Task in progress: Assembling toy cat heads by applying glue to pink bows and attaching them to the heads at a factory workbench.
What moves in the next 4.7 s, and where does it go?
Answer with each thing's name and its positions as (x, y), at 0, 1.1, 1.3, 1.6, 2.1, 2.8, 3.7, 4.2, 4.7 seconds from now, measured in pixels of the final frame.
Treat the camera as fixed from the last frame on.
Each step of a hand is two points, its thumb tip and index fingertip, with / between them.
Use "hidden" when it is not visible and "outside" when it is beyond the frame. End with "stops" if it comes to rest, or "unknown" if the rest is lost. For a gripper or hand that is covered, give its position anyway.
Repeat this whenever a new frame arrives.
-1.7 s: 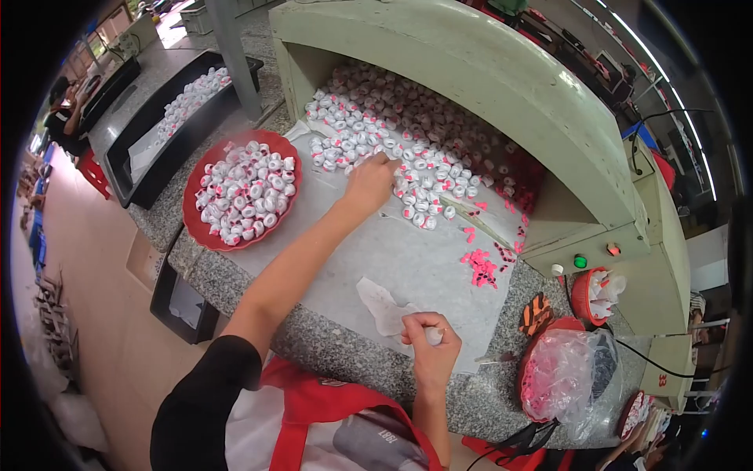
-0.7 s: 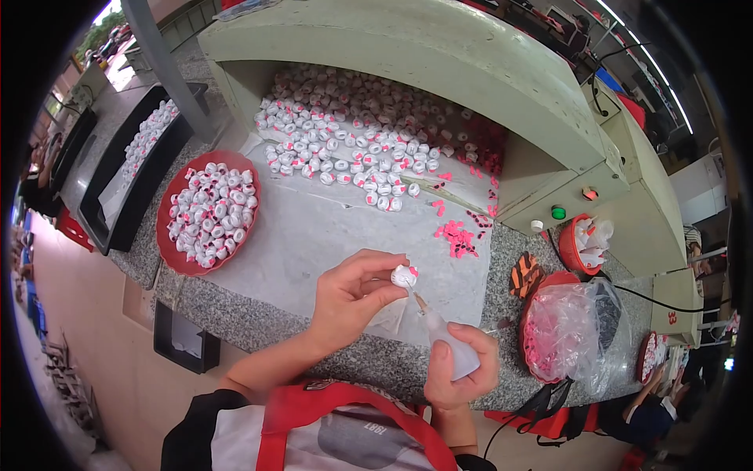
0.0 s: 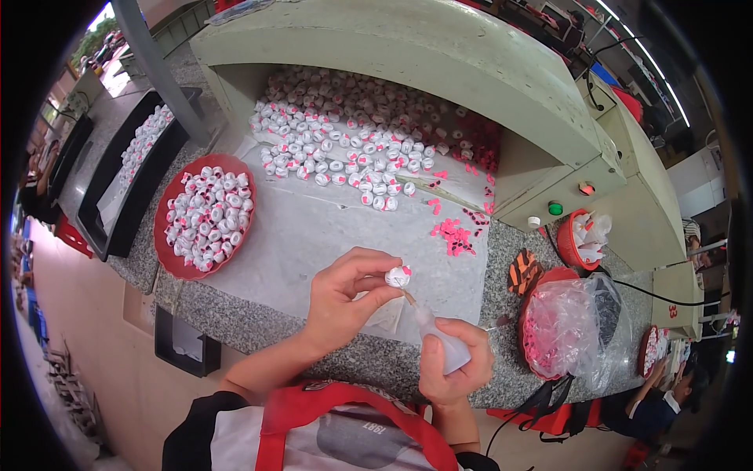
translucent glue bottle: (445, 345) (450, 347) (448, 350) (442, 345) (447, 319) (455, 258) (448, 316) (434, 290) (439, 310)
white toy cat head: (398, 277) (393, 276) (394, 277) (389, 277) (366, 262) (394, 270) (403, 295) (400, 274) (398, 301)
left hand: (391, 290)/(394, 260) (386, 293)/(390, 261) (386, 293)/(390, 259) (381, 294)/(385, 261) (368, 279)/(370, 249) (390, 283)/(392, 259) (392, 306)/(403, 281) (392, 282)/(398, 267) (389, 312)/(393, 290)
right hand: (429, 334)/(447, 320) (435, 336)/(452, 323) (433, 341)/(449, 327) (425, 336)/(440, 323) (435, 321)/(447, 307) (449, 254)/(457, 252) (415, 305)/(419, 299) (403, 289)/(409, 275) (402, 310)/(410, 295)

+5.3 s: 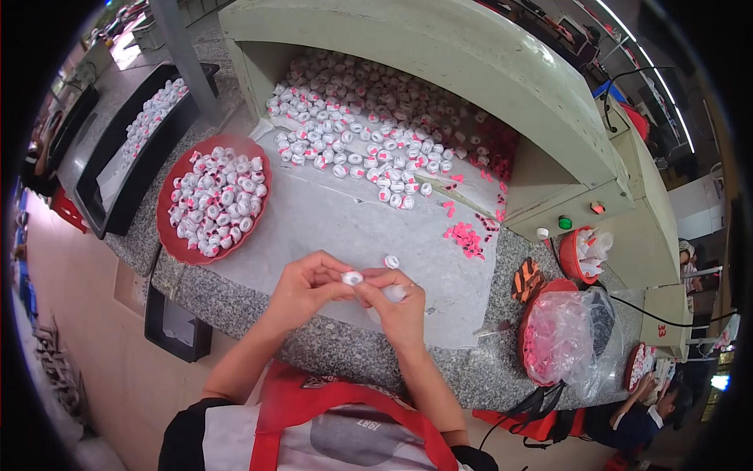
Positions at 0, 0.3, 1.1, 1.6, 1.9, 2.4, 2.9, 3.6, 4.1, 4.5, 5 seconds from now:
translucent glue bottle: (394, 293) (444, 303) (445, 304) (430, 296) (404, 263) (470, 325) (461, 340) (462, 344) stops
white tissue: (372, 312) (372, 312) (414, 283) (364, 227) (382, 240) (389, 235) stops
white toy cat head: (391, 261) (391, 261) (392, 253) (393, 246) (366, 242) (411, 266) (411, 271) stops
left hand: (345, 279)/(345, 266) (263, 204)/(259, 184) (382, 263)/(402, 252) (377, 253)/(389, 226) (366, 252)/(368, 221) (404, 281)/(408, 248) (405, 286)/(406, 254) (403, 286)/(410, 256) (405, 288)/(409, 255) stops
right hand: (361, 286)/(364, 279) (419, 291)/(423, 287) (423, 296)/(431, 289) (410, 295)/(422, 274) (398, 264)/(402, 244) (455, 324)/(475, 303) (443, 328)/(464, 318) (445, 331)/(458, 322) (447, 330)/(465, 323) stops

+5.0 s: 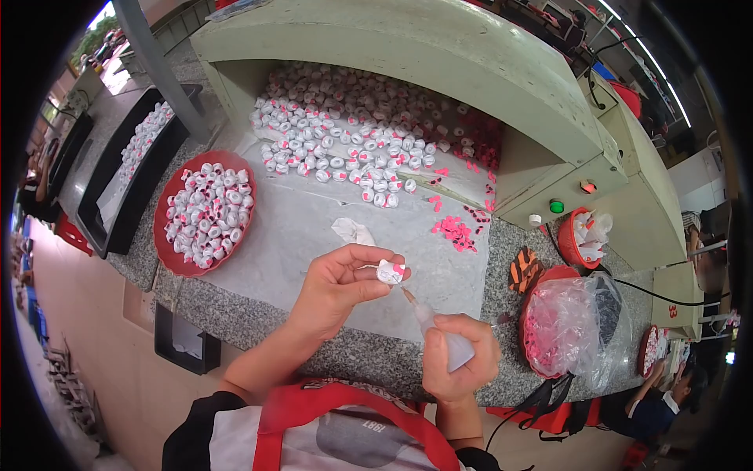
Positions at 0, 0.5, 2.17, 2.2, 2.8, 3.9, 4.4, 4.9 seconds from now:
translucent glue bottle: (448, 341) (446, 342) (465, 277) (466, 280) (453, 298) (429, 304) (426, 308) (390, 292)
white toy cat head: (391, 272) (392, 273) (382, 268) (385, 268) (412, 279) (405, 280) (384, 295) (352, 279)
small pink bow: hidden hidden (446, 265) (443, 268) (407, 287) hidden hidden hidden
left hand: (384, 290)/(389, 256) (387, 290)/(390, 258) (382, 276)/(383, 257) (384, 278)/(386, 258) (399, 291)/(407, 265) (389, 267)/(396, 252) (382, 300)/(380, 281) (347, 289)/(352, 271)
right hand: (430, 327)/(445, 319) (429, 327)/(444, 319) (447, 270)/(451, 262) (442, 274)/(445, 266) (415, 290)/(426, 283) (428, 287)/(438, 282) (397, 303)/(397, 295) (359, 284)/(362, 275)

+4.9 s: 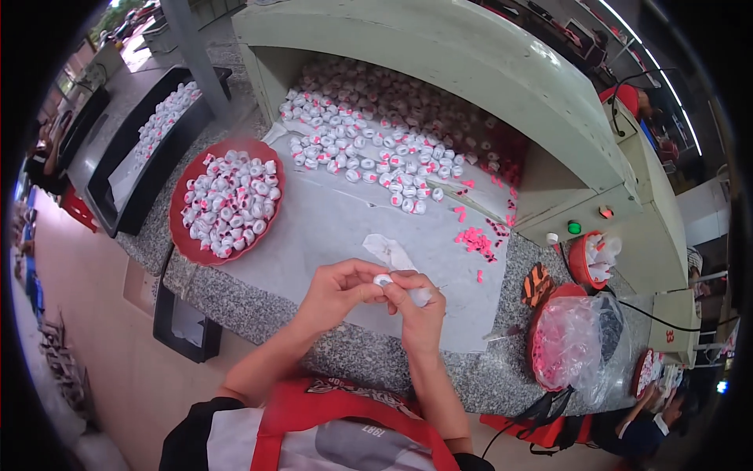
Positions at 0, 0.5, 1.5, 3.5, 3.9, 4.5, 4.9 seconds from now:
translucent glue bottle: (419, 297) (423, 303) (492, 340) (492, 358) (494, 317) (488, 284) (469, 314)
white toy cat head: hidden hidden (435, 274) (434, 284) (413, 275) (427, 286) (427, 285)
small pink bow: (480, 276) (480, 276) (480, 276) (480, 276) (480, 276) (483, 275) (433, 294)
left hand: (377, 290)/(383, 272) (387, 195)/(385, 181) (430, 290)/(435, 255) (429, 302)/(432, 270) (412, 294)/(415, 266) (423, 301)/(428, 275) (422, 298)/(431, 271)
right hand: (389, 286)/(393, 278) (397, 295)/(402, 286) (476, 333)/(499, 321) (477, 343)/(493, 336) (487, 316)/(489, 305) (481, 276)/(489, 273) (436, 303)/(445, 294)

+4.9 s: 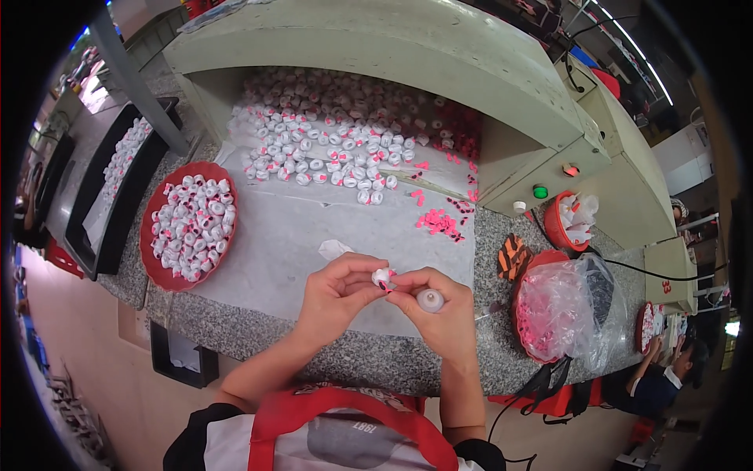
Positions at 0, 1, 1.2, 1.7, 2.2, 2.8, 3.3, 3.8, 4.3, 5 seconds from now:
translucent glue bottle: (431, 300) (421, 300) (435, 305) (376, 283) (440, 301) (441, 323) (440, 332) (436, 332) (444, 336) (448, 341)
white toy cat head: (382, 278) (387, 278) (390, 296) (321, 264) hidden hidden hidden hidden hidden hidden
white toy cat head: hidden hidden hidden hidden (364, 188) (375, 262) (379, 271) (371, 270) (378, 270) (382, 275)
left hand: (380, 291)/(384, 262) (377, 280)/(381, 264) (383, 305)/(385, 281) (306, 269)/(304, 252) (368, 202)/(361, 191) (370, 276)/(367, 247) (376, 285)/(373, 257) (367, 283)/(367, 255) (374, 287)/(372, 256) (378, 291)/(376, 258)
right hand: (395, 295)/(402, 283) (391, 287)/(400, 272) (397, 300)/(402, 286) (350, 277)/(351, 270) (403, 289)/(409, 273) (433, 319)/(453, 292) (427, 325)/(443, 309) (421, 325)/(432, 311) (429, 330)/(442, 314) (432, 335)/(442, 321)

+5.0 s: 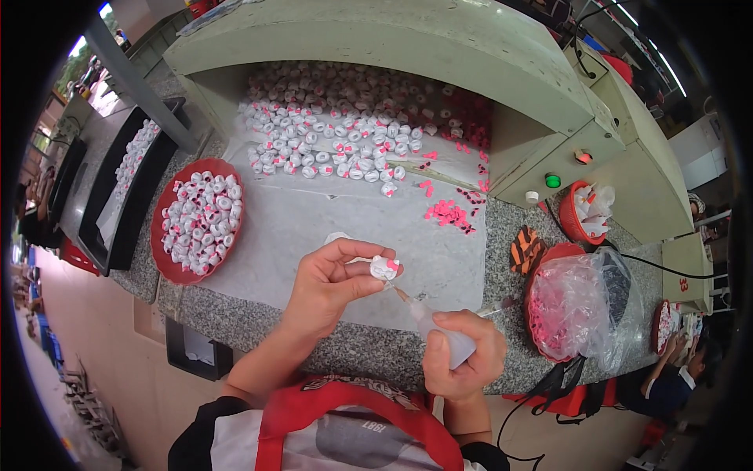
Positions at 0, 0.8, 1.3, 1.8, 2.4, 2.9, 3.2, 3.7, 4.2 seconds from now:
translucent glue bottle: (448, 338) (436, 329) (443, 215) (431, 292) (428, 294) (435, 299) (411, 297) (391, 277) (423, 278)
white toy cat head: (384, 267) (377, 263) (361, 260) (386, 269) (387, 277) (390, 284) (368, 288) hidden hidden
left hand: (379, 284)/(377, 251) (373, 278)/(376, 250) (362, 276)/(360, 250) (383, 282)/(387, 254) (382, 283)/(387, 261) (381, 297)/(381, 267) (360, 303)/(360, 281) (237, 208)/(232, 191) (342, 188)/(341, 175)
right hand: (431, 331)/(442, 317) (420, 323)/(431, 305) (443, 222)/(447, 217) (399, 286)/(403, 276) (395, 285)/(401, 268) (391, 293)/(402, 276) (371, 296)/(377, 283) (357, 273)/(362, 263) (412, 281)/(432, 251)

